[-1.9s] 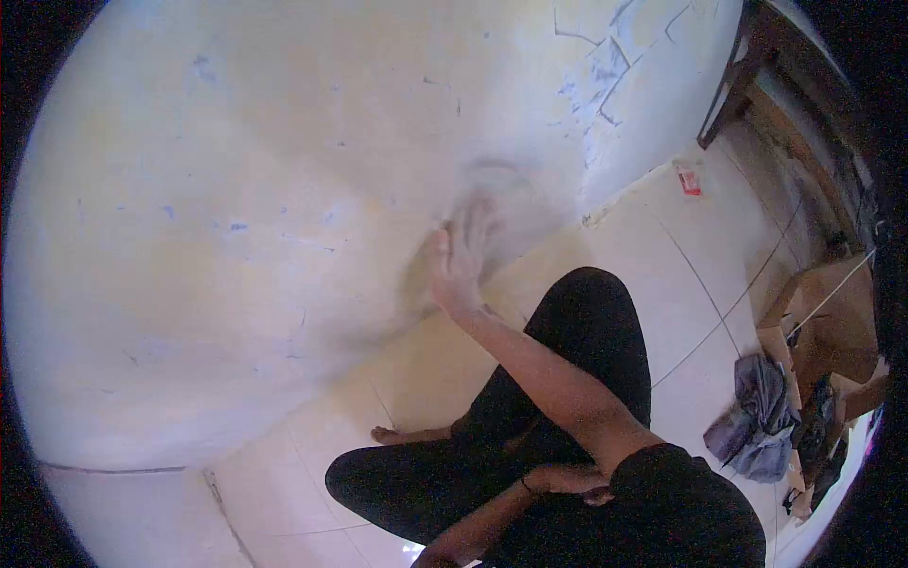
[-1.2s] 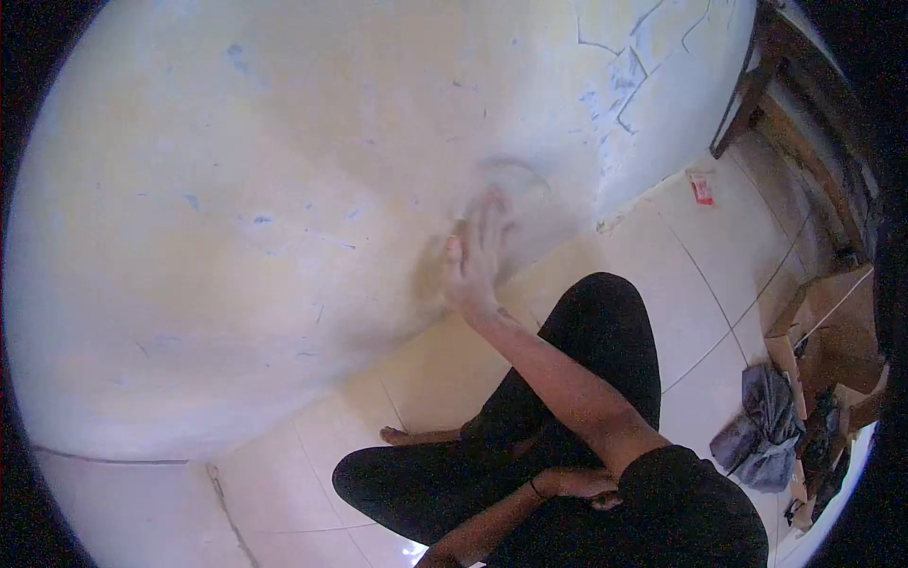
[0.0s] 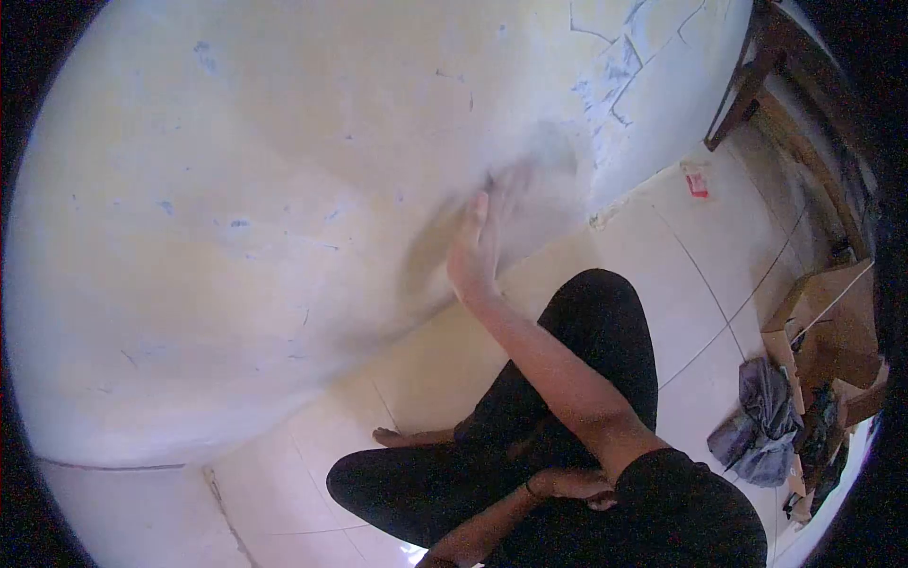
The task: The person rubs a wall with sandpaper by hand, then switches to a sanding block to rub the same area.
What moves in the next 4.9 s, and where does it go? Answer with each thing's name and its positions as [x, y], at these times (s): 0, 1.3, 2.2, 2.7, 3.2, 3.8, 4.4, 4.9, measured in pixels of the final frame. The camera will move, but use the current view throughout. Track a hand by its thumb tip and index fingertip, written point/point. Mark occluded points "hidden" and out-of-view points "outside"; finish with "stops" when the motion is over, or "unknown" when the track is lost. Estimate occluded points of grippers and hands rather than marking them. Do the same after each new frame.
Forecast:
red sandpaper sheet with pale backing: [536, 163] [501, 120] [304, 218] [305, 195] [360, 201] [363, 237] [389, 259] [364, 227]
left hand: [623, 486]/[601, 500] [625, 485]/[617, 501] [622, 495]/[618, 506] [623, 494]/[617, 506] [623, 493]/[616, 507] [615, 503]/[614, 506] [624, 492]/[617, 506] [622, 495]/[615, 507]
right hand: [478, 201]/[510, 170] [450, 184]/[475, 125] [305, 302]/[293, 242] [312, 292]/[299, 230] [355, 290]/[348, 238] [349, 297]/[345, 244] [369, 296]/[364, 249] [349, 300]/[349, 247]

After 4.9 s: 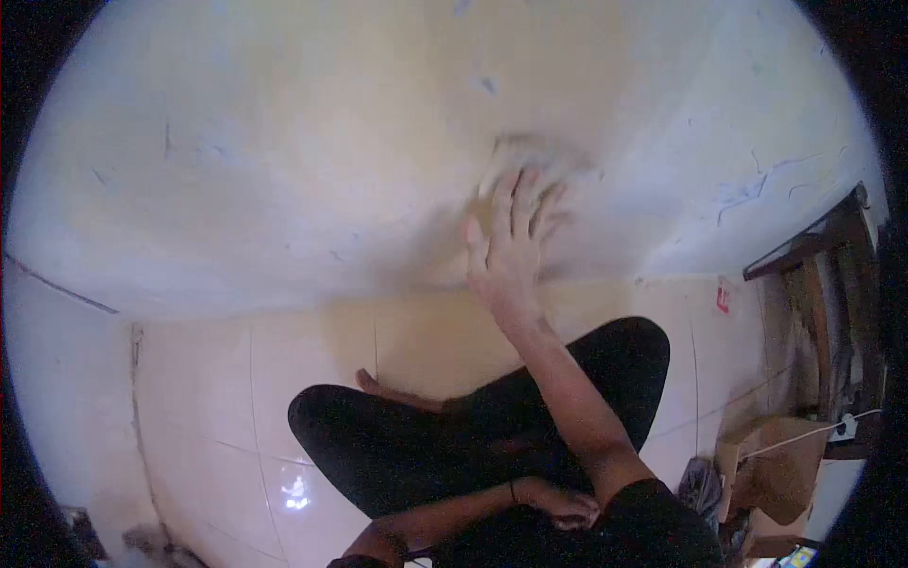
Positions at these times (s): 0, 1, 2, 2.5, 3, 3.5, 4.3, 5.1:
red sandpaper sheet with pale backing: [533, 173] [523, 195] [486, 211] [473, 248] [488, 196] [477, 195] [448, 232] [429, 269]
right hand: [468, 228]/[507, 181] [464, 230]/[502, 181] [445, 277]/[464, 234] [440, 276]/[461, 233] [437, 247]/[469, 197] [426, 258]/[451, 207] [423, 280]/[433, 240] [417, 295]/[419, 257]

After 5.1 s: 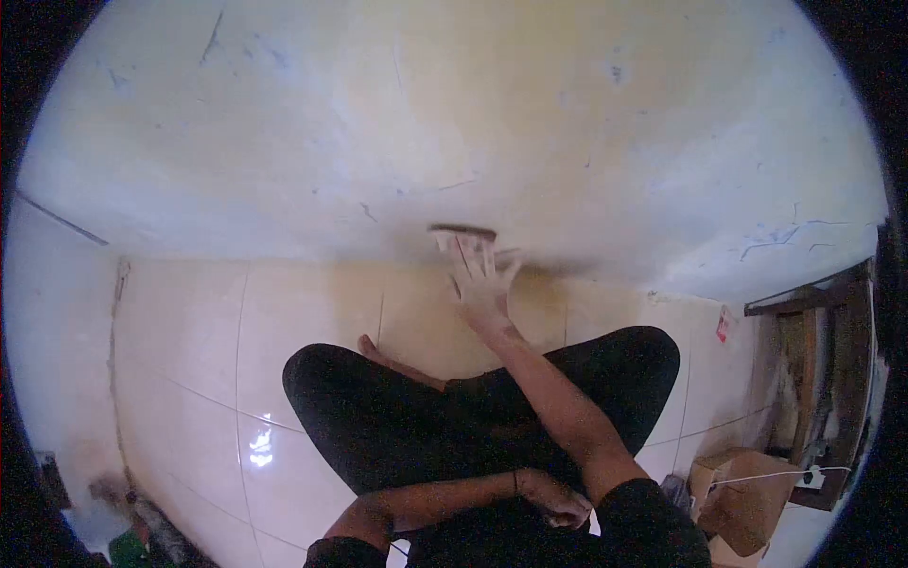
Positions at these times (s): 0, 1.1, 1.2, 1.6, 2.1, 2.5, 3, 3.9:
red sandpaper sheet with pale backing: [464, 243] [485, 222] [480, 242] [482, 237] [500, 222] [532, 216] [612, 215] [716, 215]
right hand: [445, 268]/[457, 229] [455, 261]/[475, 221] [452, 268]/[472, 230] [452, 258]/[476, 221] [461, 248]/[488, 211] [506, 242]/[516, 210] [659, 227]/[637, 203] [730, 242]/[718, 203]

